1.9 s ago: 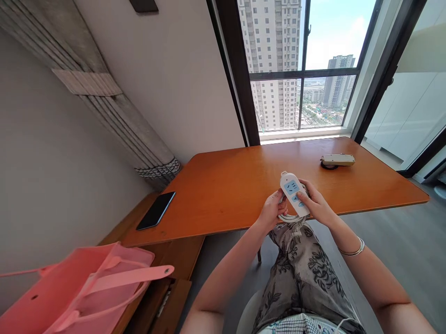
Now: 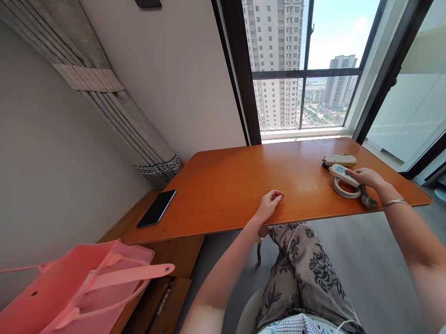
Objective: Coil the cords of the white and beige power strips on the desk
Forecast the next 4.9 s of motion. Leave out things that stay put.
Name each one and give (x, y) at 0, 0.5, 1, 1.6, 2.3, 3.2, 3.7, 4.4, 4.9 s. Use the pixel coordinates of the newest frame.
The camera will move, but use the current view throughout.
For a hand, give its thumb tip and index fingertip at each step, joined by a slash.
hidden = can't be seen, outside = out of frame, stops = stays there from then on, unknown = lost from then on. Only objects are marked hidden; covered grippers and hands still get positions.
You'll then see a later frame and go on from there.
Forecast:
right hand: (344, 171)/(349, 179) (349, 169)/(353, 176) (339, 170)/(345, 165) (331, 181)/(339, 168) (327, 182)/(337, 174) (327, 192)/(327, 184) (343, 190)/(342, 187) (333, 191)/(336, 186) (291, 199)/(295, 188)

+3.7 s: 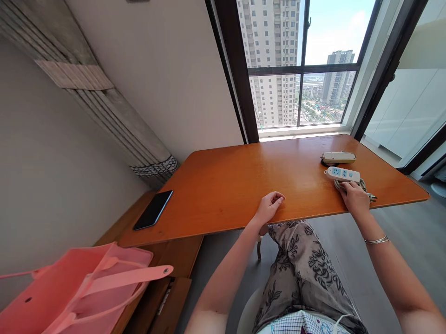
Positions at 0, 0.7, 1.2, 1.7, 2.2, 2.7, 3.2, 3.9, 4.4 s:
left hand: (284, 198)/(283, 199) (284, 198)/(284, 199) (285, 202)/(282, 190) stops
right hand: (341, 187)/(340, 184) (331, 189)/(334, 183) (289, 197)/(293, 186) stops

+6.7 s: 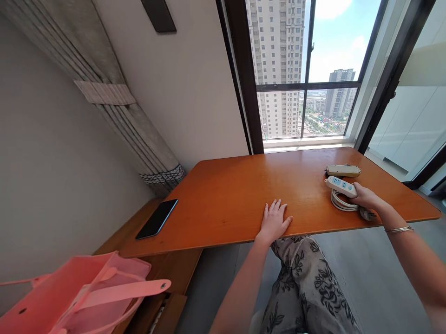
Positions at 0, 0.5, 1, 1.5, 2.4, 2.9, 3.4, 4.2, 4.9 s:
white power strip with blue sockets: (341, 186) (305, 185) (306, 182) (321, 182) (340, 177) (336, 178) (391, 179) stops
left hand: (290, 217)/(286, 206) (290, 214)/(286, 199) (276, 208)/(276, 201) (249, 203)/(247, 201) (260, 197)/(257, 190) (294, 204)/(291, 214) (188, 170)/(202, 173) (245, 199)/(259, 187) (228, 195)/(231, 193)
right hand: (346, 200)/(348, 191) (306, 200)/(307, 190) unknown

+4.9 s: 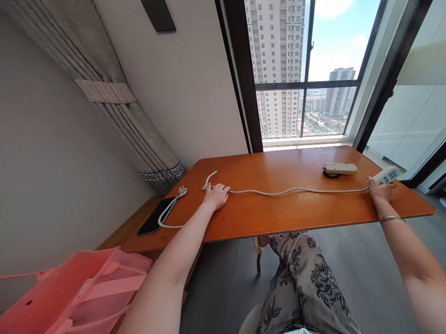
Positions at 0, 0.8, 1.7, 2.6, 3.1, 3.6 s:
white power strip with blue sockets: (385, 176) (377, 176) (375, 181) stops
beige power strip with black cord: (340, 168) (340, 168) (333, 168) (297, 159) (296, 186) (349, 158)
left hand: (227, 193)/(230, 191) (216, 190)/(219, 181) (257, 193)/(259, 188) (298, 185)/(294, 177) (254, 155)/(267, 157) (237, 165)/(235, 164)
right hand: (367, 178)/(383, 179) (361, 175)/(372, 169) (332, 174)/(337, 166) (298, 160)/(291, 149) (298, 196)/(288, 174) (344, 165)/(353, 151)

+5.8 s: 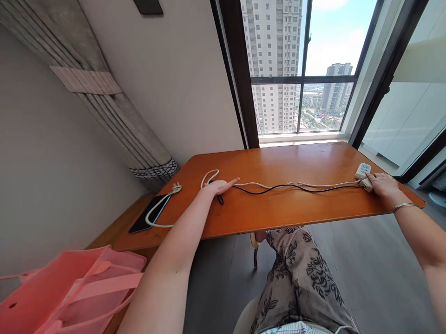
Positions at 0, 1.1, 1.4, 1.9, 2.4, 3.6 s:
left hand: (235, 183)/(227, 189) (222, 172)/(223, 171) (251, 187)/(255, 177) (262, 194)/(266, 186) (261, 194)/(266, 188) (260, 191)/(264, 187)
right hand: (369, 180)/(365, 178) (372, 179)/(368, 173) (374, 175)/(372, 171) (290, 188)/(289, 178) (290, 186)/(285, 181) (286, 175)/(295, 184)

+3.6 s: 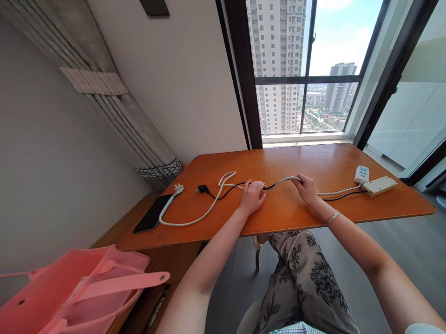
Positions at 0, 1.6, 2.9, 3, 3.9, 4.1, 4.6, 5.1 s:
white power strip with blue sockets: (362, 174) (301, 185) (285, 190) (285, 190) (286, 192) (285, 194) (273, 188) (274, 191)
beige power strip with black cord: (379, 186) (321, 192) (284, 208) (284, 208) (284, 215) (272, 228) (270, 200) (269, 196)
left hand: (264, 192)/(267, 188) (285, 178)/(286, 172) (271, 179)/(268, 186) (272, 181)/(268, 187) (271, 188)/(271, 191) (273, 192)/(271, 194) (267, 171)/(264, 173) (268, 173)/(264, 175)

